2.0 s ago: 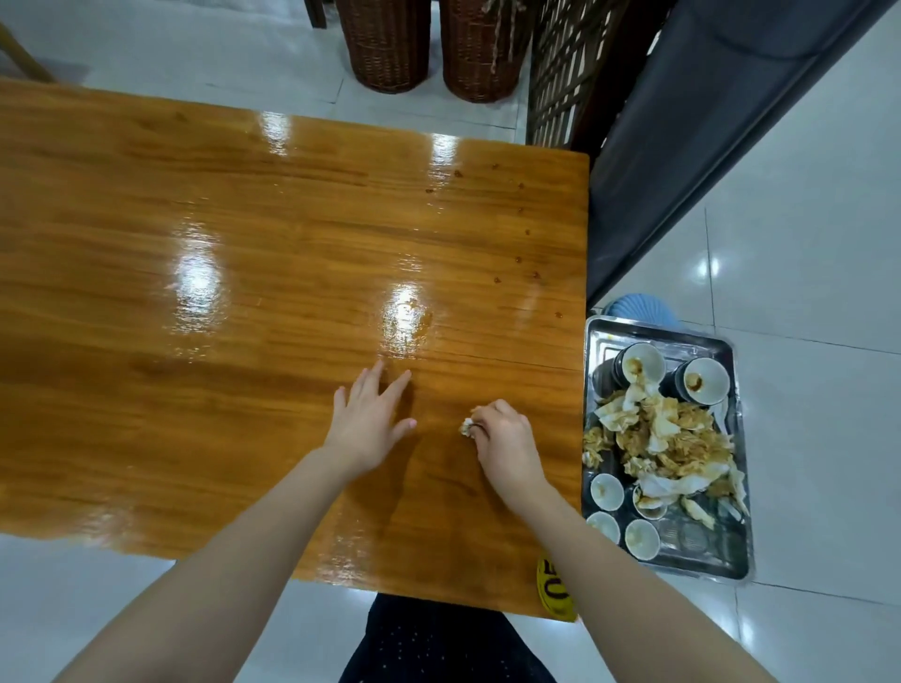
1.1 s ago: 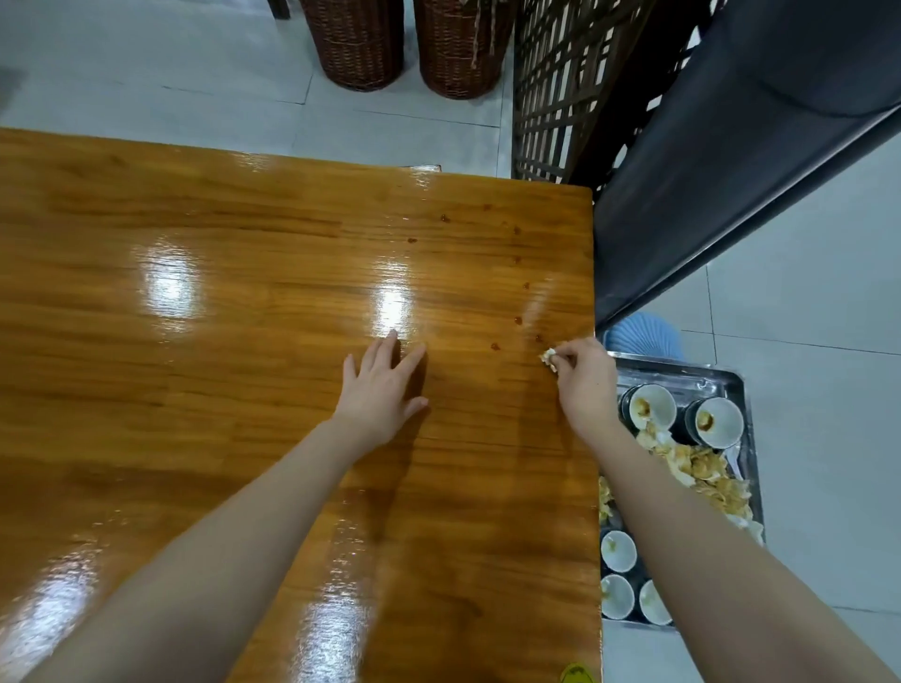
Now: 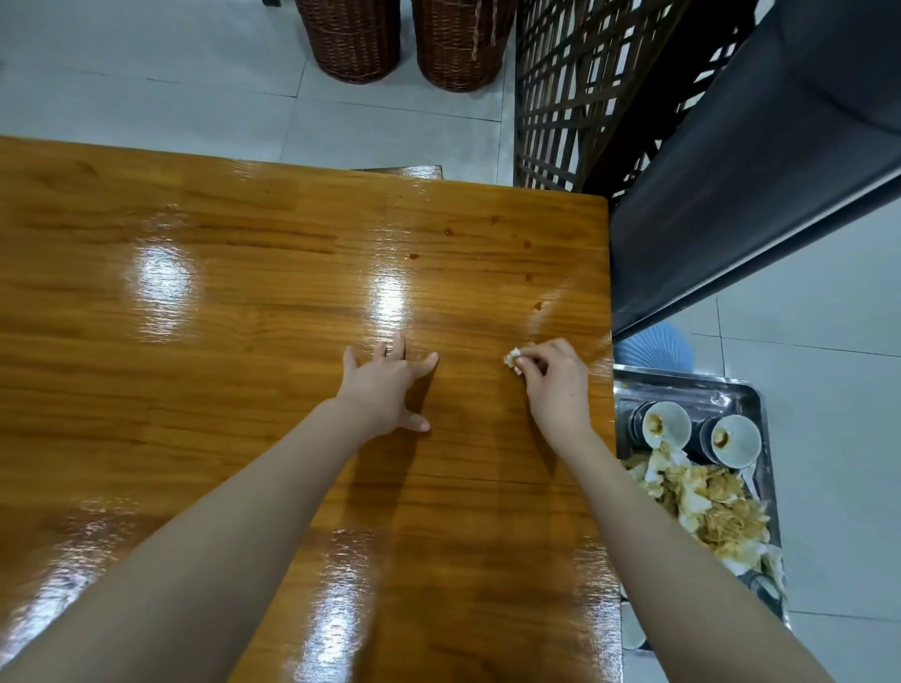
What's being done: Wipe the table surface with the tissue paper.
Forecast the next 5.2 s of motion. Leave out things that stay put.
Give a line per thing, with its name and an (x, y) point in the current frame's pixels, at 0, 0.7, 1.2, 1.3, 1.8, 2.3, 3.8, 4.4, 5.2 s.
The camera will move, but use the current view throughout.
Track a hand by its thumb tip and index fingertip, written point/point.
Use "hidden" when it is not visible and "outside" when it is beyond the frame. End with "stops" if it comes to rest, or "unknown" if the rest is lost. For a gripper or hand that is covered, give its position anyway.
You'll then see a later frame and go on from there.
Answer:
small soiled tissue wad: (514, 360) (506, 364) (507, 442) (511, 454) (535, 492) (686, 606) hidden hidden hidden
left hand: (426, 423)/(436, 346) (419, 420)/(436, 347) (433, 413)/(434, 347) (435, 411)/(434, 346) (452, 465)/(447, 392) (535, 572)/(545, 494) (556, 628)/(570, 550) outside outside
right hand: (524, 358)/(518, 350) (515, 361)/(512, 351) (516, 445)/(510, 435) (520, 455)/(514, 448) (547, 491)/(540, 480) (691, 621)/(686, 609) (701, 630)/(690, 598) outside/(75, 649) outside

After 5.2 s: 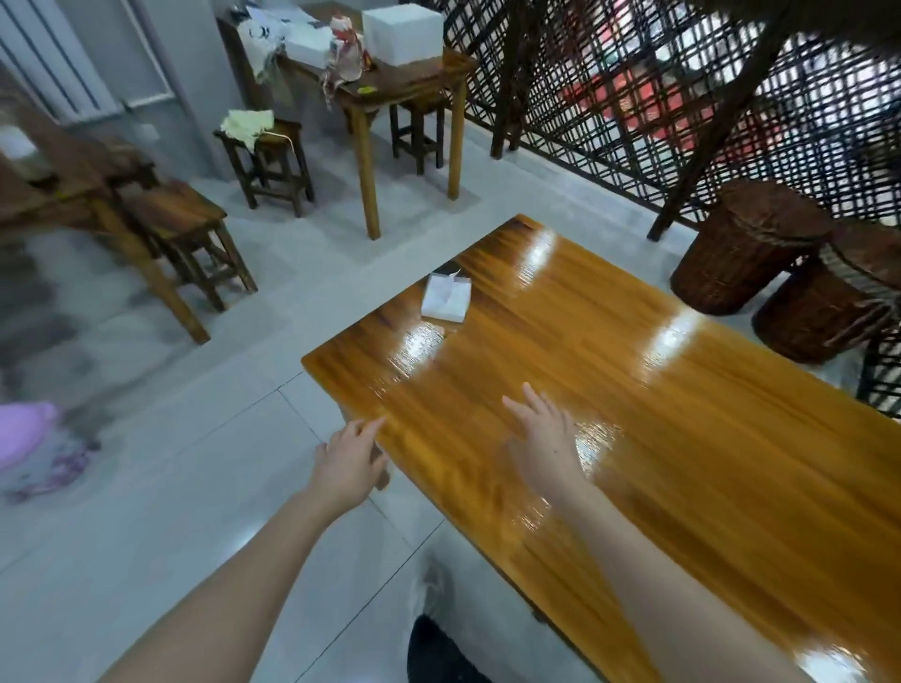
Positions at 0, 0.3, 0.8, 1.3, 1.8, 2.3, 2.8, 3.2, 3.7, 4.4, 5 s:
plastic pack of white tissues: (446, 297) (446, 297) (446, 297) (444, 292) (439, 302) (434, 315) (438, 325) (437, 318) (432, 312) stops
white tissue sheet: hidden hidden hidden hidden hidden hidden (442, 276) (472, 273) (541, 378) (685, 597) (701, 624)
left hand: (388, 447)/(383, 410) (365, 375)/(361, 343) (363, 328)/(362, 305) (374, 294)/(377, 278) (404, 301)/(408, 276) (417, 327)/(426, 281) (421, 326)/(431, 292) (423, 324)/(434, 284) (462, 351)/(485, 300) (531, 468)/(556, 411) (590, 508)/(618, 453)
right hand: (511, 432)/(507, 389) (476, 359)/(480, 322) (445, 299)/(448, 278) (434, 285)/(448, 272) (447, 288)/(446, 279) (436, 292)/(439, 284) (440, 286)/(443, 277) (496, 284)/(504, 270) (579, 396)/(593, 386) (751, 653)/(767, 634) (739, 648)/(744, 624)

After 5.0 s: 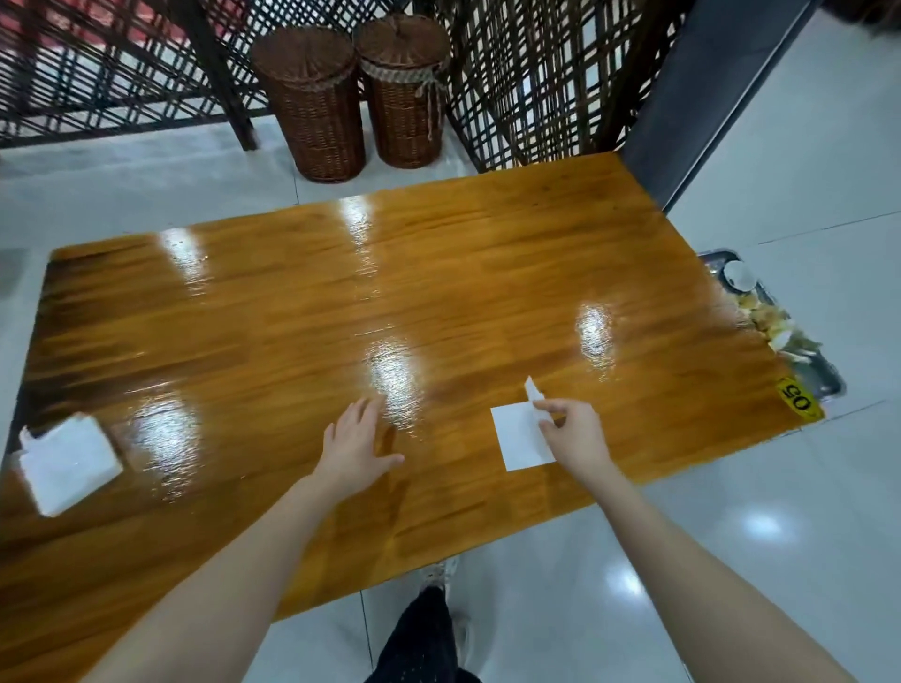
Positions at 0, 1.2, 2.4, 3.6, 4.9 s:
white tissue sheet: (524, 431) (515, 451) (495, 368) (558, 359) (572, 257)
left hand: (404, 451)/(379, 388) (432, 396)/(417, 350) (373, 393)/(348, 361) (478, 351)/(459, 321) (473, 300)/(454, 256)
right hand: (548, 420)/(538, 400) (526, 452)/(512, 441) (514, 370)/(508, 370) (568, 369)/(557, 365) (583, 261)/(578, 266)

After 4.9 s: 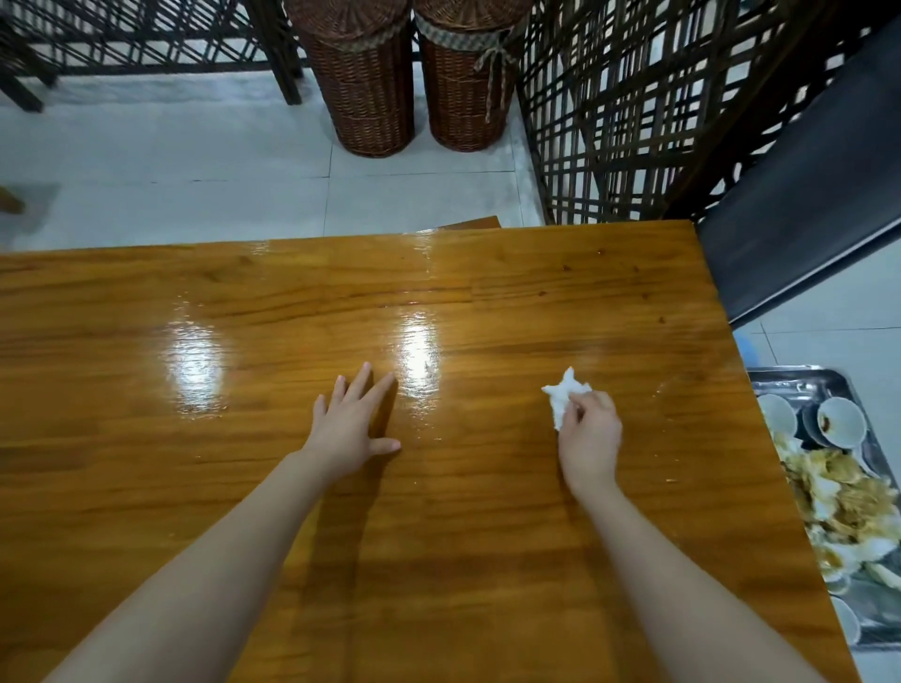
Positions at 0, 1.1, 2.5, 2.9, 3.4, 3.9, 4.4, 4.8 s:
white tissue sheet: (566, 396) (409, 320) (544, 292) (560, 296) (530, 271) (620, 257) (635, 255) (566, 269)
left hand: (399, 439)/(391, 366) (394, 407)/(396, 334) (409, 400)/(425, 320) (485, 365)/(494, 299) (477, 371)/(490, 306) (477, 372)/(490, 307) (476, 374)/(488, 309) (519, 355)/(524, 297)
right hand: (579, 408)/(572, 409) (421, 322)/(418, 329) (554, 292)/(547, 291) (567, 306)/(561, 303) (545, 278)/(536, 270) (635, 262)/(629, 250) (650, 262)/(639, 255) (580, 283)/(566, 267)

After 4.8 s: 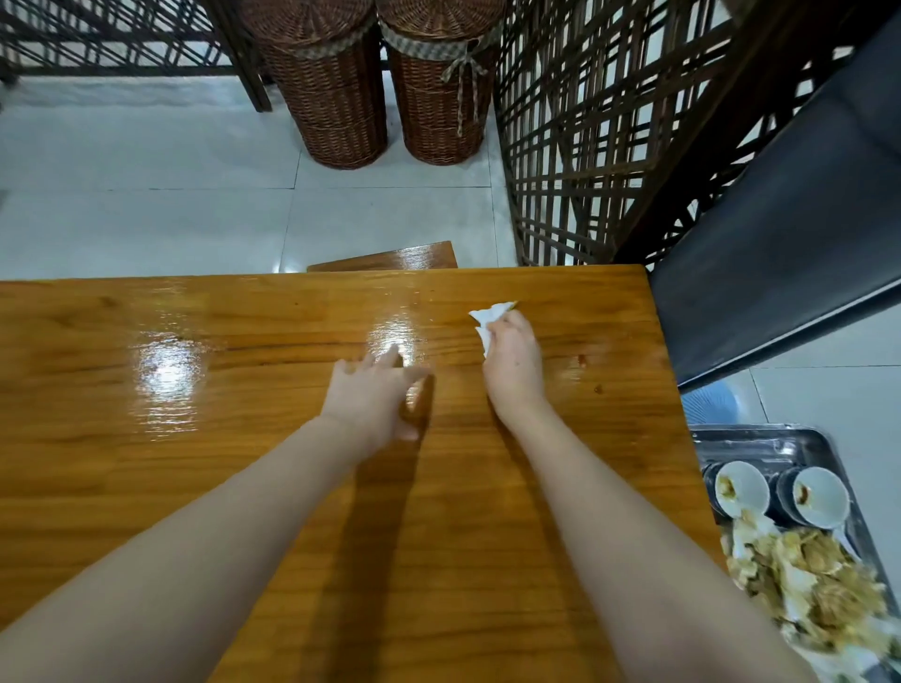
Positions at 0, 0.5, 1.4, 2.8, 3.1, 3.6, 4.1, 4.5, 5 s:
white tissue sheet: (490, 323) (580, 314) (537, 388) (571, 428) (625, 428) (501, 433) (508, 450) (649, 534) (502, 672)
left hand: (417, 434)/(432, 359) (445, 453)/(467, 371) (445, 454)/(468, 369) (444, 456)/(467, 372) (449, 453)/(469, 372) (402, 494)/(408, 428) (378, 532)/(385, 468) (373, 608)/(384, 526) outside/(363, 643)
right hand: (505, 340)/(492, 319) (592, 328)/(584, 317) (546, 404)/(541, 390) (584, 441)/(578, 425) (638, 444)/(631, 429) (519, 442)/(506, 437) (527, 464)/(517, 451) (671, 562)/(663, 541) outside/(511, 678)

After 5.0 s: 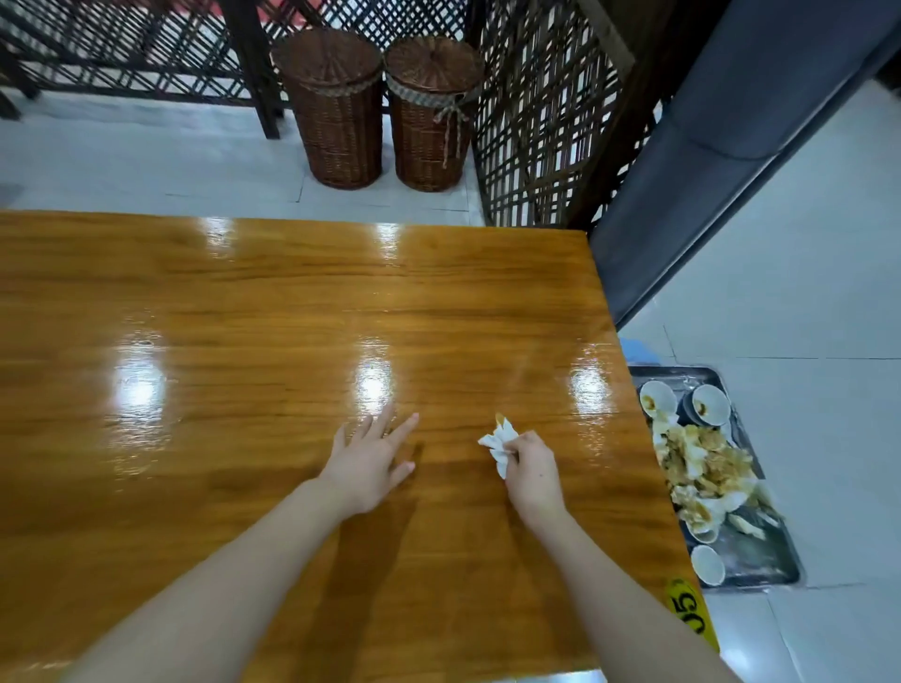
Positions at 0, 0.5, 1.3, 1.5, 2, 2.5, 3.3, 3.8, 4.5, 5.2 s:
white tissue sheet: (500, 444) (571, 508) (876, 624) outside outside outside (719, 468) (606, 478) (525, 518) (564, 561)
left hand: (413, 459)/(417, 409) (397, 502)/(405, 444) (566, 607)/(565, 537) (654, 666)/(646, 593) (708, 645)/(697, 583) (697, 529)/(682, 485) (564, 564)/(539, 519) (483, 554)/(467, 494) (451, 560)/(429, 499) (468, 536)/(449, 476)
right hand: (517, 453)/(505, 450) (593, 527)/(578, 504) outside/(881, 621) outside outside outside (742, 470)/(720, 463) (631, 473)/(611, 468) (544, 518)/(528, 518) (578, 569)/(560, 556)

